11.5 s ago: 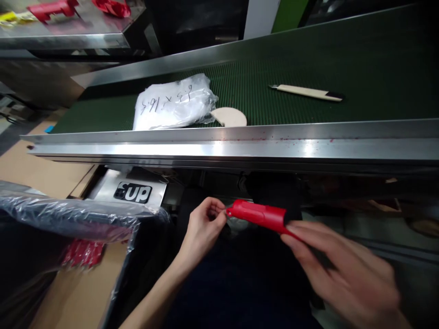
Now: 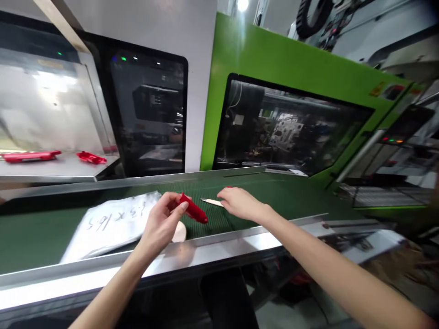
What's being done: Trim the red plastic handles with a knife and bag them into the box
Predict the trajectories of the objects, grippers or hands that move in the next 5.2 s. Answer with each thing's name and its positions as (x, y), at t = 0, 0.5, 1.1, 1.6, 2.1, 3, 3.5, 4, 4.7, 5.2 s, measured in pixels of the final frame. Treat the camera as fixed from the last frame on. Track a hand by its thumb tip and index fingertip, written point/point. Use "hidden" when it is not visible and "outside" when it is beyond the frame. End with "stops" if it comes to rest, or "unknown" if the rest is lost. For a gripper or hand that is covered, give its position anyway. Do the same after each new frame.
cream utility knife with black end: (215, 202) (206, 230) (186, 315) (188, 319) outside outside outside (200, 328) outside outside
red plastic handle: (193, 209) outside outside outside outside outside outside outside outside outside
left hand: (188, 201)/(185, 203) (143, 281)/(156, 297) outside outside outside (137, 315)/outside outside outside outside outside
right hand: (220, 202)/(221, 199) (203, 237)/(193, 230) (194, 328)/(166, 318) outside/(171, 321) outside unknown

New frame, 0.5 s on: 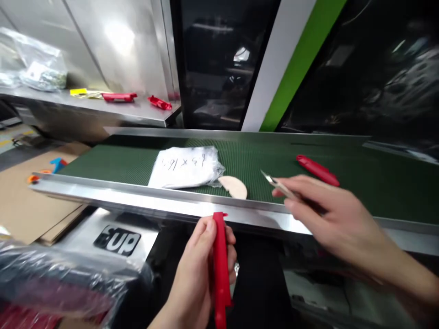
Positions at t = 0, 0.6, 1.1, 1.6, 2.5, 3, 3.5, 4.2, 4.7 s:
cream utility knife with black end: (288, 192) (262, 264) (264, 268) (264, 287) (271, 284) (275, 281) (278, 282) (277, 294) (283, 296)
red plastic handle: (220, 270) (224, 316) (228, 320) (226, 321) (216, 297) (223, 326) (226, 328) outside outside
left hand: (217, 219)/(229, 236) (218, 261)/(231, 272) (222, 265)/(236, 279) (221, 263)/(231, 278) (211, 243)/(221, 257) (247, 310)/(235, 295) (251, 317)/(239, 300) (246, 320)/(245, 303) (226, 319)/(254, 326)
right hand: (283, 199)/(268, 187) (268, 277)/(244, 259) (270, 281)/(249, 263) (270, 299)/(243, 282) unknown

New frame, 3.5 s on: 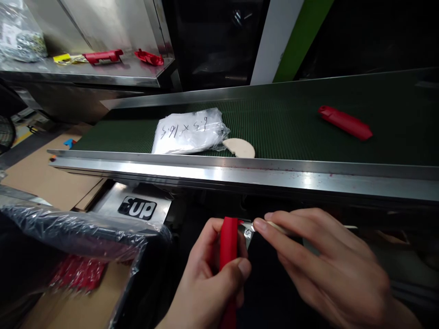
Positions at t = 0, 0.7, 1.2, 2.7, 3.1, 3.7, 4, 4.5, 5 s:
cream utility knife with black end: (285, 228) (283, 239) (290, 241) hidden hidden (325, 297) (414, 281) (403, 269) (354, 232)
red plastic handle: (228, 267) (229, 273) (231, 287) (225, 237) (226, 232) (242, 205) (273, 197) (262, 208) (257, 210)
left hand: (254, 257)/(242, 245) (248, 260)/(248, 247) (228, 259)/(257, 265) (216, 200)/(234, 192) (216, 196)/(236, 188) (233, 168)/(240, 157) (243, 181)/(251, 171) (231, 199)/(231, 191) (218, 205)/(229, 211)
right hand: (283, 241)/(259, 225) (287, 250)/(258, 235) (293, 248)/(267, 235) unknown

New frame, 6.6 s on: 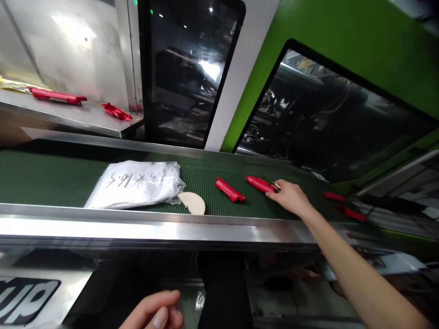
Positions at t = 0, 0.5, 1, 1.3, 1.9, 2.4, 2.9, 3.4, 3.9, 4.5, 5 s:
cream utility knife with black end: (277, 186) outside outside (261, 321) (232, 290) (230, 299) (229, 306) outside outside (233, 312) (240, 305)
red plastic handle: (261, 185) (204, 307) (189, 328) (203, 303) outside outside outside outside outside outside outside
right hand: (268, 188)/(275, 189) outside/(227, 309) outside/(205, 310) (226, 307)/(228, 282) (228, 297)/(213, 281) (231, 312)/(213, 293) (231, 320)/(210, 302) outside outside (220, 324)/(215, 285) (233, 313)/(220, 291)

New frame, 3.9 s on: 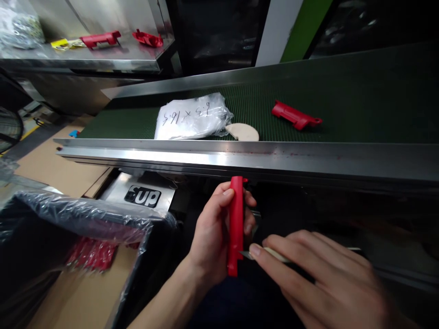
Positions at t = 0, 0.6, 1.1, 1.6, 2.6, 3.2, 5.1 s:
cream utility knife with black end: (285, 256) (298, 216) (309, 212) (317, 211) (315, 212) (320, 213) hidden
red plastic handle: (236, 226) (246, 248) (246, 249) (248, 249) (252, 255) (255, 261) (209, 224)
left hand: (232, 189)/(241, 192) (272, 226)/(256, 220) (271, 227)/(261, 226) (274, 226)/(260, 224) (271, 227)/(271, 226) (258, 225)/(279, 235) (202, 190)/(218, 187)
right hand: (279, 272)/(251, 255) (277, 223)/(272, 193) (292, 220)/(279, 198) (297, 226)/(281, 207) (301, 230)/(284, 211) (305, 232)/(285, 218) unknown

